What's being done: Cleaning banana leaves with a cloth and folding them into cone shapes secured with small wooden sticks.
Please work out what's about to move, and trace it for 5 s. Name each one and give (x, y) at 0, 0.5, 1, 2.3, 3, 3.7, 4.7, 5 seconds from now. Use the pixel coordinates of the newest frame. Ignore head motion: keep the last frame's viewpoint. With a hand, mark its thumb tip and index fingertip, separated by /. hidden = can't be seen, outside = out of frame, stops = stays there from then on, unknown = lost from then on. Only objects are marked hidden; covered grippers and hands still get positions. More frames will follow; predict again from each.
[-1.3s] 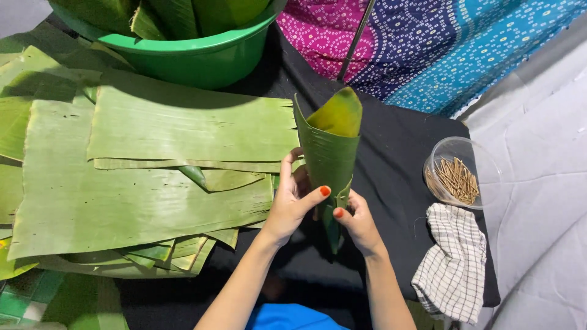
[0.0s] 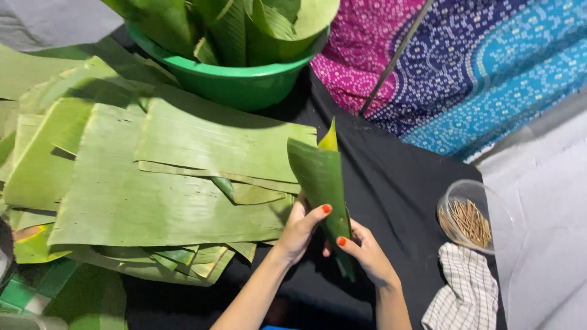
banana leaf cone: (325, 188) (325, 191) (331, 197) (302, 188) (312, 195) (321, 195) (306, 195) (297, 189)
left hand: (328, 209)/(327, 184) (341, 232)/(331, 195) (323, 249)/(319, 206) (299, 221)/(286, 181) (299, 208)/(318, 202) (307, 215)/(312, 210) (317, 249)/(311, 229) (302, 241)/(297, 219)
right hand: (338, 241)/(327, 226) (338, 244)/(337, 214) (333, 249)/(342, 208) (314, 223)/(307, 195) (317, 225)/(318, 220) (335, 234)/(338, 232) (318, 242)/(317, 236) (312, 257)/(316, 257)

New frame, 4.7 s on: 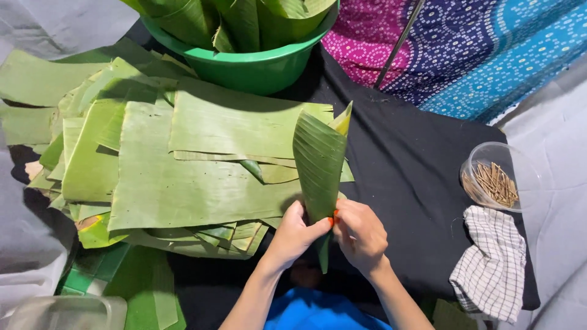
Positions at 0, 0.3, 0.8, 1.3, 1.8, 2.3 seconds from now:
banana leaf cone: (320, 171) (311, 167) (307, 180) (331, 176) (334, 175) (337, 175)
small wooden stick: hidden (327, 220) (356, 216) (342, 223) stops
left hand: (335, 222)/(328, 204) (320, 215)/(313, 196) (328, 228)/(327, 198) (335, 226)/(341, 210) (326, 223)/(336, 202) (323, 219)/(335, 199)
right hand: (335, 214)/(333, 208) (330, 229)/(334, 227) (354, 225)/(361, 218) (345, 236)/(355, 230) (350, 234)/(359, 230) (347, 238)/(358, 233)

